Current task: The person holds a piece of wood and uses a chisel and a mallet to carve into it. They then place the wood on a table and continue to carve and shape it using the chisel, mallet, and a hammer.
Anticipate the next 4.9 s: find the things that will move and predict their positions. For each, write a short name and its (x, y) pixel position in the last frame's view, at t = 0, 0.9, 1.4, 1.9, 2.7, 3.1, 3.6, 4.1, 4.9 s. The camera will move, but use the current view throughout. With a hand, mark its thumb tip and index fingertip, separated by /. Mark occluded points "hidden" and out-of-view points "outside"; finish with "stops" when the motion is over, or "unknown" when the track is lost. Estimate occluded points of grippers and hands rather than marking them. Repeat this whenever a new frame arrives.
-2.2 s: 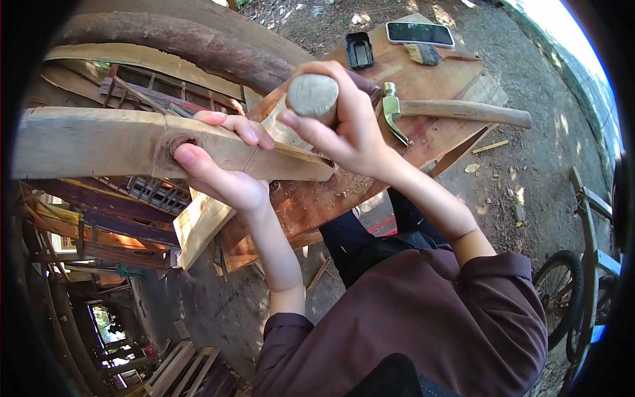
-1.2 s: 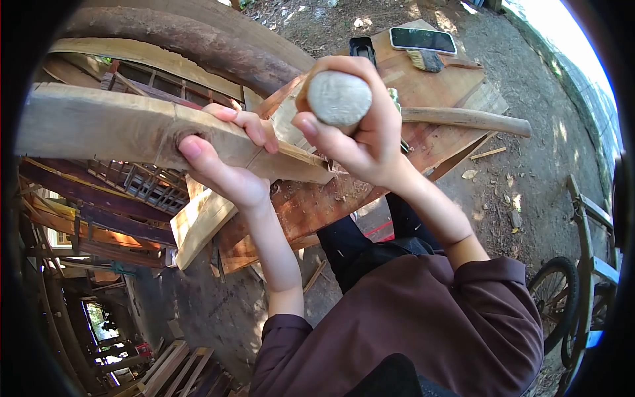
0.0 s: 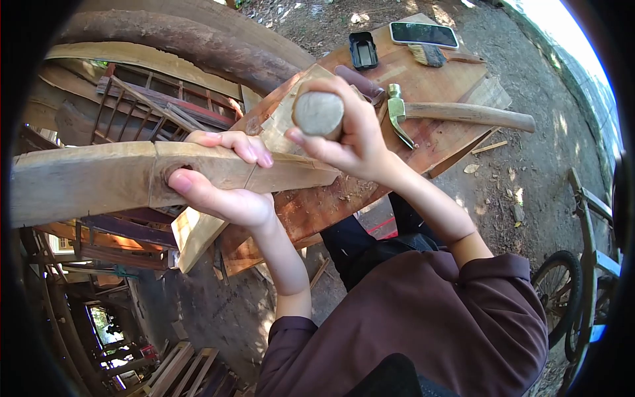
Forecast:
curved wooden slat with a knot: (161, 172) (157, 164) (154, 161) (157, 156) (155, 171) (161, 168) (153, 174) (151, 176) (161, 154)
wooden-handled chisel: (319, 119) (330, 109) (333, 112) (312, 122) (342, 116) (318, 125) (362, 106) (346, 129) (312, 135)
left hand: (158, 188)/(212, 135) (157, 178)/(207, 130) (155, 172)/(204, 130) (157, 169)/(213, 124) (156, 181)/(207, 134) (158, 183)/(217, 130) (153, 186)/(207, 135) (150, 188)/(201, 141) (158, 166)/(211, 127)
right hand: (291, 142)/(299, 96) (287, 135)/(301, 76) (285, 128)/(311, 75) (280, 138)/(289, 89) (296, 127)/(318, 73) (289, 138)/(295, 88) (305, 117)/(337, 70) (290, 148)/(315, 86) (254, 168)/(271, 81)

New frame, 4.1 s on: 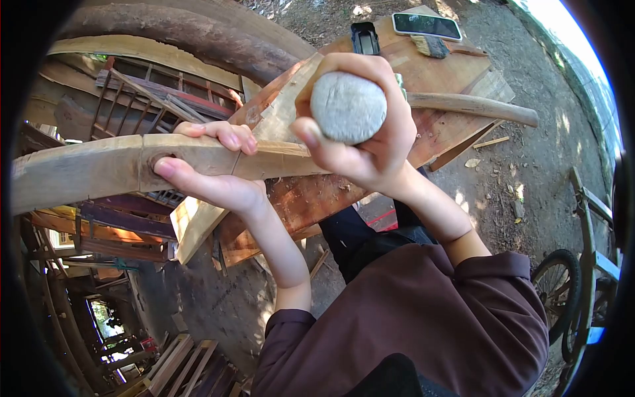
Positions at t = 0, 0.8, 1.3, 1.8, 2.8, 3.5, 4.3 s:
curved wooden slat with a knot: (147, 162) (156, 139) (157, 131) (162, 131) (161, 123) (166, 102) (160, 122)
wooden-handled chisel: (347, 111) (311, 115) (306, 120) (323, 116) (339, 126) (323, 125) (340, 107)
left hand: (145, 175)/(198, 127) (152, 150)/(209, 111) (164, 137)/(212, 88) (166, 136)/(220, 97) (167, 125)/(221, 93) (180, 112)/(232, 84) (152, 143)/(213, 99)
right hand: (289, 132)/(315, 67) (250, 150)/(269, 60) (265, 143)/(277, 75) (275, 134)/(301, 79) (285, 145)/(302, 87) (288, 134)/(301, 84) (281, 120)/(309, 34)

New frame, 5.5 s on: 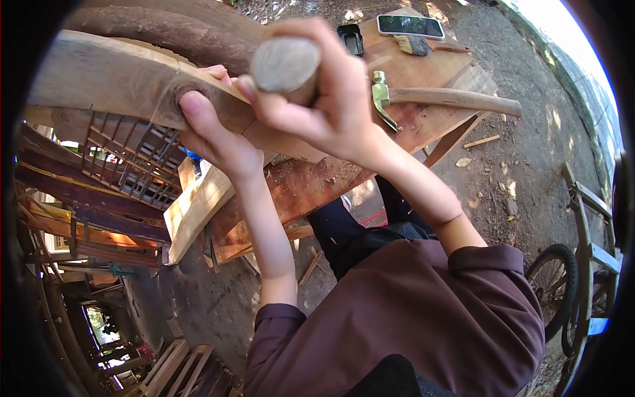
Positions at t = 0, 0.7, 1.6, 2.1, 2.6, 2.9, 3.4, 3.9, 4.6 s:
curved wooden slat with a knot: (169, 91) (161, 97) (159, 116) (162, 114) (156, 110) (157, 111) (162, 127) (165, 100) (251, 119)
wooden-handled chisel: (290, 75) (283, 82) (311, 72) (329, 81) (283, 97) (294, 95) (321, 108) (297, 84) (277, 138)
left hand: (181, 102)/(191, 66) (166, 103)/(199, 73) (161, 126)/(204, 89) (161, 118)/(201, 87) (158, 118)/(191, 92) (161, 117)/(198, 93) (166, 131)/(199, 101) (169, 100)/(191, 82) (180, 89)/(178, 71)
right hand: (243, 94)/(262, 39) (246, 96)/(259, 52) (238, 88)/(278, 24) (274, 88)/(307, 27) (251, 110)/(272, 58) (260, 106)/(274, 59) (267, 123)/(298, 70) (239, 86)/(275, 15) (254, 81)/(286, 27)

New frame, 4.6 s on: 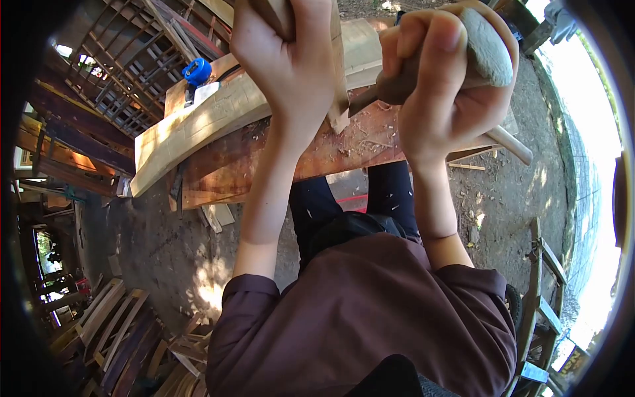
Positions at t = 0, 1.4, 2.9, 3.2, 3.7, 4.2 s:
curved wooden slat with a knot: (335, 50) (196, 14) (270, 168) (281, 162) (289, 158) (309, 147)
wooden-handled chisel: (399, 85) (396, 106) (420, 154) (405, 142) (403, 154) (427, 166)
left hand: outside (215, 3)/(262, 3) (252, 174)/(284, 158) (256, 171)/(294, 183) (306, 197)/(300, 194) (312, 162)/(290, 136)
right hand: (447, 17)/outside (389, 86)/(423, 63) (469, 185)/(456, 158) (458, 173)/(447, 148) (454, 182)/(446, 155) (475, 203)/(487, 171)

